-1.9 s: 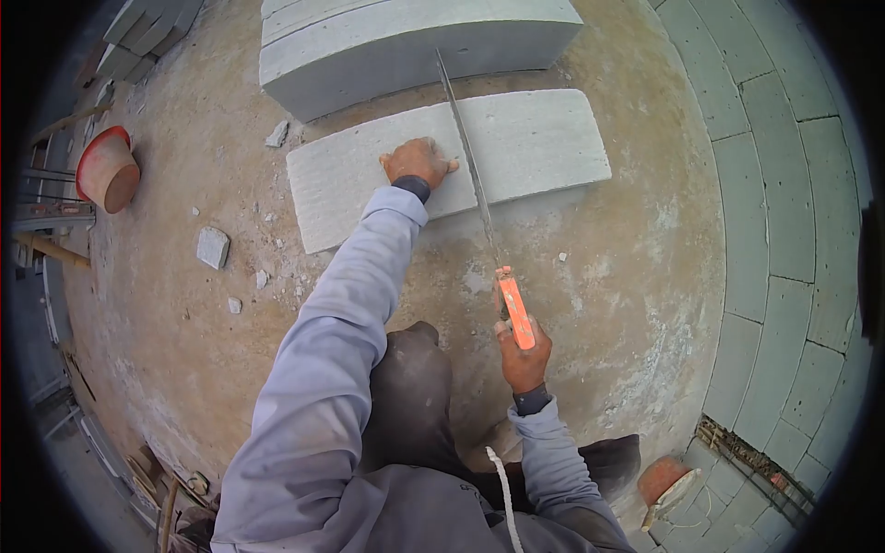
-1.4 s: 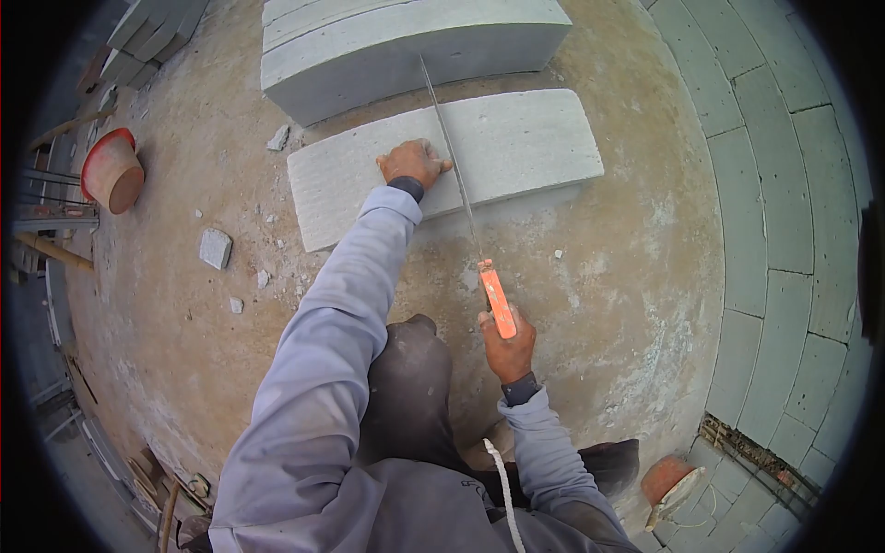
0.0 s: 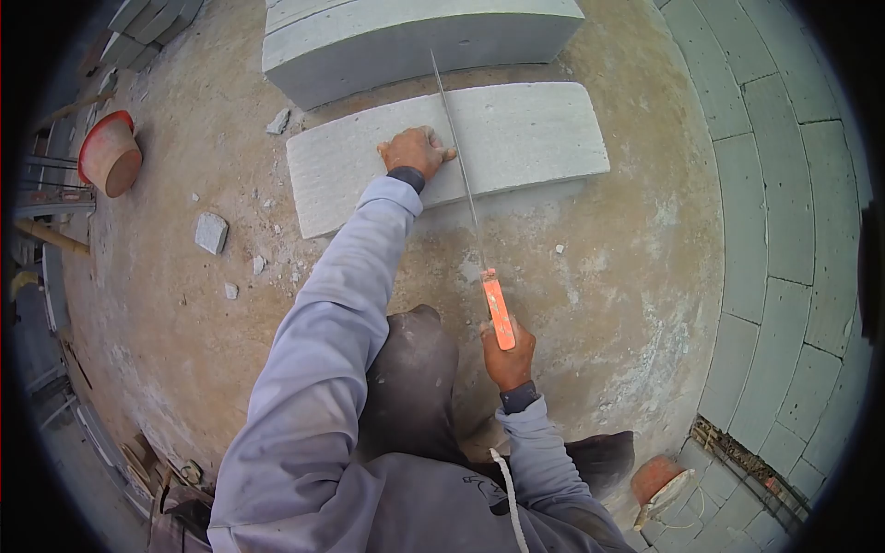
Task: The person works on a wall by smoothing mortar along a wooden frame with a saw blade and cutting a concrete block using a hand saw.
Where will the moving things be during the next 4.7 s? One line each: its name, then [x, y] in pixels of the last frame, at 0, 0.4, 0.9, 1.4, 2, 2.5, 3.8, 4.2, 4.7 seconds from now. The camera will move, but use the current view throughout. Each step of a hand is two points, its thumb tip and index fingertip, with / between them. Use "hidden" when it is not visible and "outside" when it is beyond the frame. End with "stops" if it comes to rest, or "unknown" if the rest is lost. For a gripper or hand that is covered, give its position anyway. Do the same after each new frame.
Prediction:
hand saw with orange handle: [476, 225] [474, 215] [478, 234] [487, 245] [487, 244] [482, 221] [479, 220] [483, 227] [484, 232]
light grey concrete block: [451, 149] [449, 150] [444, 165] [445, 171] [447, 171] [450, 168] stops
left hand: [453, 150]/[434, 148] [428, 123]/[411, 117] [410, 119]/[400, 120] [411, 124]/[401, 125] [415, 125]/[400, 116] [418, 129]/[404, 121] [417, 123]/[401, 115] [418, 129]/[404, 123] [421, 122]/[409, 122]
right hand: [488, 326]/[494, 321] [486, 316]/[493, 314] [492, 342]/[497, 340] [509, 356]/[514, 349] [513, 350]/[517, 343] [512, 325]/[516, 321] [505, 317]/[509, 315] [506, 328]/[510, 324] [504, 330]/[509, 326]

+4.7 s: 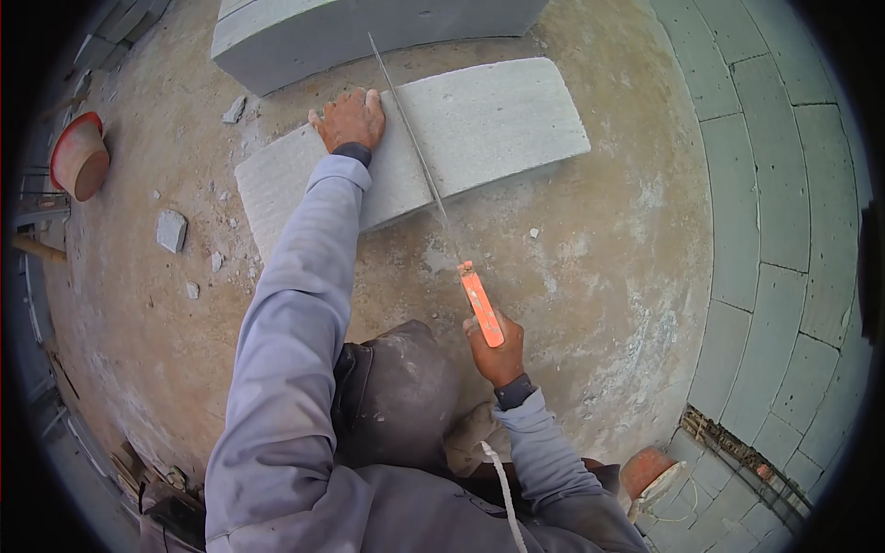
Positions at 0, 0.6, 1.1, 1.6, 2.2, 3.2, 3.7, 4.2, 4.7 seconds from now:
hand saw with orange handle: [444, 216] [447, 238] [447, 233] [454, 276] [466, 324] [456, 257] [456, 258] [469, 320] [466, 326]
light grey concrete block: [413, 147] [427, 186] [432, 182] [435, 187] hidden hidden [443, 187] stops
left hand: [373, 97]/[362, 100] [402, 127]/[391, 132] [404, 126]/[393, 129] [412, 146]/[393, 121] unknown
right hand: [470, 325]/[476, 321] [465, 360]/[469, 358] [462, 341]/[467, 339] [462, 379]/[468, 379] [475, 427]/[479, 415] [468, 349]/[472, 350] [466, 362]/[472, 361] [481, 427]/[485, 416] [477, 433]/[481, 422]

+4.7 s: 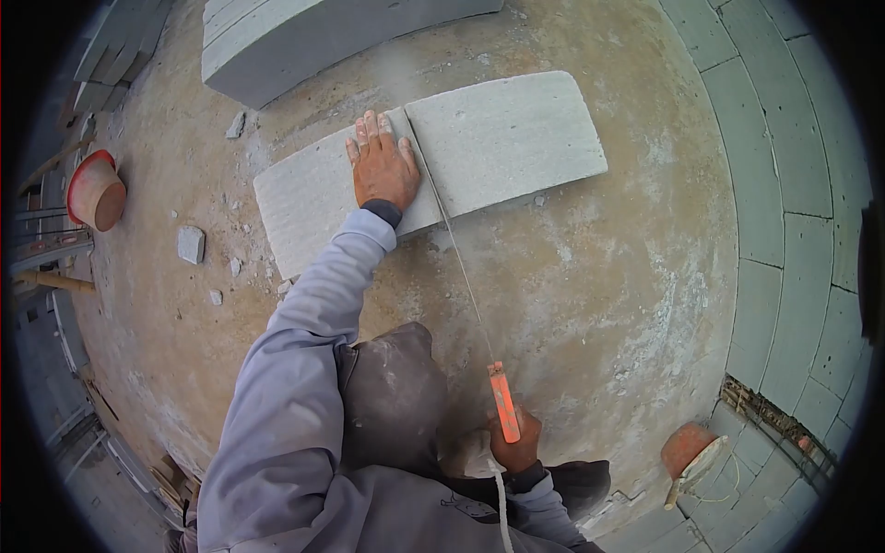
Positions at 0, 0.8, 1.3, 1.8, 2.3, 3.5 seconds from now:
hand saw with orange handle: [474, 300] [471, 297] [471, 292] [453, 234] [456, 242] [452, 228]
right hand: [493, 411]/[497, 399] [490, 406]/[494, 390] [494, 402]/[497, 388] [474, 338]/[482, 340] [478, 354]/[485, 356] [474, 324]/[477, 312]

